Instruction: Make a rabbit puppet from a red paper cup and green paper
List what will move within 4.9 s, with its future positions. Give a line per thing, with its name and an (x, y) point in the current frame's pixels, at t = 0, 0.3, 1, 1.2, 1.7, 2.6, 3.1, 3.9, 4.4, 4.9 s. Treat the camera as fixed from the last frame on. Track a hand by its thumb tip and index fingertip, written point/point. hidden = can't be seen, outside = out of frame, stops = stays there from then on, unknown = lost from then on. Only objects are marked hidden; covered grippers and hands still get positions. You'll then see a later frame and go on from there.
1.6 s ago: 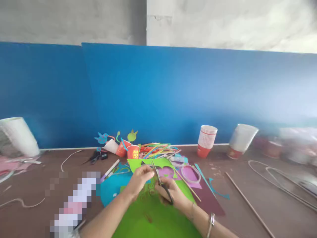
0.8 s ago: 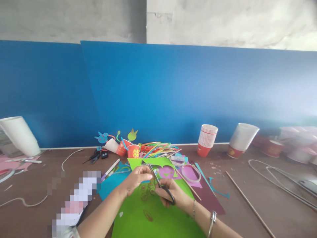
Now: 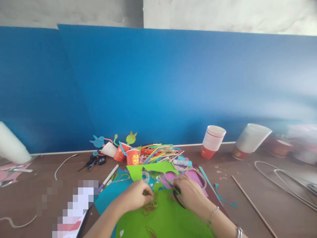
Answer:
black-handled scissors: (173, 189) (171, 187) (173, 196) stops
red paper cup with blue and green straws: (133, 157) (133, 157) (133, 157) (133, 157) (133, 157) (133, 157) (133, 157) (133, 157) (133, 158) (144, 159)
green paper offcut: (150, 169) (150, 169) (150, 169) (150, 169) (150, 169) (157, 166) (152, 158) (153, 168) stops
left hand: (151, 198)/(154, 200) (156, 195)/(159, 184) (159, 180)/(157, 174) (149, 203)/(151, 196) (151, 213)/(149, 210) (138, 175)/(145, 162) (139, 161)/(140, 158) (138, 156)/(139, 153) (136, 159)/(121, 147) (146, 162)/(133, 146)
right hand: (174, 192)/(174, 188) (176, 201)/(172, 186) (165, 180)/(165, 180) (168, 180)/(163, 175) (158, 205)/(156, 201) (161, 195)/(157, 193) (169, 191)/(155, 179) (168, 197)/(152, 186) (168, 196)/(152, 186) (164, 177)/(161, 172)

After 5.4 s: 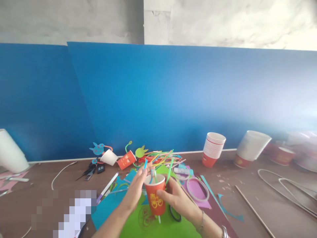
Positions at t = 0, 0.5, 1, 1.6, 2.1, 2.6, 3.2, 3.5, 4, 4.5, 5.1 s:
red paper cup with blue and green straws: (157, 195) (146, 200) (151, 203) (148, 199) (135, 193) (129, 199) (137, 210) (135, 206) (134, 206) (137, 205) (142, 196)
thin white tape roll: (197, 189) (197, 189) (192, 185) (168, 175) (165, 176) (164, 176) (173, 174) (186, 183) (188, 187) stops
left hand: (149, 171)/(152, 165) (149, 173)/(150, 176) (149, 177)/(149, 175) (143, 171)/(141, 158) (159, 187)/(165, 176) (156, 183)/(158, 186) (142, 172)/(142, 175) (143, 168)/(144, 170) (140, 169)/(141, 165) (128, 170)/(133, 166) (145, 172)/(146, 171)
right hand: (157, 190)/(154, 178) (174, 194)/(174, 197) (192, 191)/(190, 193) (168, 178)/(166, 180) (165, 181)/(161, 182) (165, 184)/(159, 187) (174, 176)/(173, 185) (185, 188)/(181, 190) (152, 173)/(152, 177) (142, 201)/(136, 187) (152, 177)/(152, 177)

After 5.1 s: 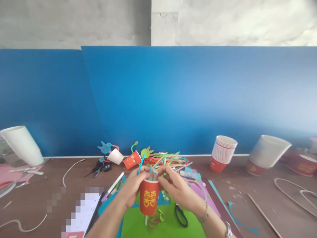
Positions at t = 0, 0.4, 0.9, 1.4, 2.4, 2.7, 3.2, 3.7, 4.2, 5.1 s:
red paper cup with blue and green straws: (149, 197) (154, 203) (156, 202) (156, 202) (157, 204) (157, 203) (156, 200) (155, 198) (156, 187) (158, 187)
left hand: (152, 173)/(153, 173) (156, 176)/(156, 176) (157, 180)/(158, 176) (160, 178)/(159, 180) (163, 184)/(160, 186) (161, 181)/(160, 183) (162, 183)/(159, 183) (156, 177)/(156, 183) (154, 181)/(157, 181) (150, 177)/(152, 180)
right hand: (159, 179)/(159, 179) (162, 174)/(164, 180) (163, 176)/(163, 182) (163, 179)/(163, 181) (163, 187)/(165, 189) (163, 182)/(164, 185) (161, 179)/(159, 182) (161, 174)/(160, 171) (161, 178)/(160, 186) (169, 179)/(168, 182)

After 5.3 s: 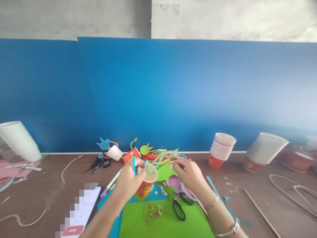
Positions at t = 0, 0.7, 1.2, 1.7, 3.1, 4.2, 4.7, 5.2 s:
red paper cup with blue and green straws: (146, 182) (147, 189) (150, 181) (152, 183) (143, 178) (158, 208) (158, 217) hidden
glue stick: (189, 171) (185, 170) (171, 170) (164, 173) (187, 171) hidden hidden hidden
green paper rabbit face: (151, 212) (151, 212) (151, 212) (151, 212) (150, 215) (162, 173) (162, 179) (162, 180)
left hand: (145, 168)/(145, 170) (148, 174)/(149, 175) (145, 172)/(148, 170) (146, 175)/(151, 172) (141, 167)/(141, 168) (159, 185)/(160, 185) (161, 193)/(162, 190) unknown
right hand: (175, 165)/(177, 174) (189, 172)/(185, 170) (171, 171)/(170, 169) (163, 174)/(162, 174) (156, 207)/(151, 205) (168, 167)/(162, 166) (167, 171)/(160, 172) (166, 173)/(159, 173)

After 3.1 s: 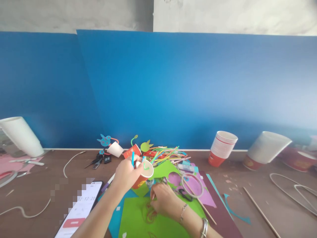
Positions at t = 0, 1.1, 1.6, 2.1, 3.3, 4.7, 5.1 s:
red paper cup with blue and green straws: (143, 175) (158, 203) (159, 212) hidden (160, 199) (159, 198) (158, 193)
green paper rabbit face: (150, 210) (163, 170) (163, 176) (163, 177) (159, 169) (160, 172) (160, 168)
left hand: (141, 164)/(141, 164) (159, 181)/(160, 181) (161, 189)/(162, 186) unknown
right hand: (155, 203)/(151, 201) (168, 164)/(163, 163) (167, 168)/(160, 168) (166, 170)/(159, 170) (165, 172)/(169, 178) (163, 177)/(165, 180) (164, 173)/(161, 174)

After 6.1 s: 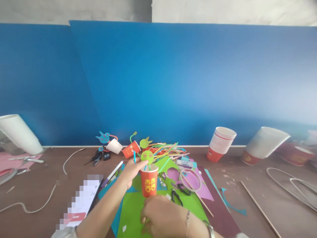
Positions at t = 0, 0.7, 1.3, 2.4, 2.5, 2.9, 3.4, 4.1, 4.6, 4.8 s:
thin white tape roll: (191, 179) (191, 179) (191, 179) (185, 171) (180, 165) (163, 163) (161, 162) (181, 167) stops
green paper rabbit ear: hidden hidden (153, 187) (152, 167) (152, 165) (157, 166) (157, 166) (156, 168) (150, 161) (153, 161)
left hand: (149, 161)/(150, 160) (144, 157)/(137, 151) (148, 161)/(148, 155) (154, 170)/(153, 165) (156, 165)/(153, 165) (159, 169)/(160, 160) (158, 167)/(157, 170) (158, 170)/(157, 176) (147, 155)/(150, 160) (150, 157)/(154, 160)

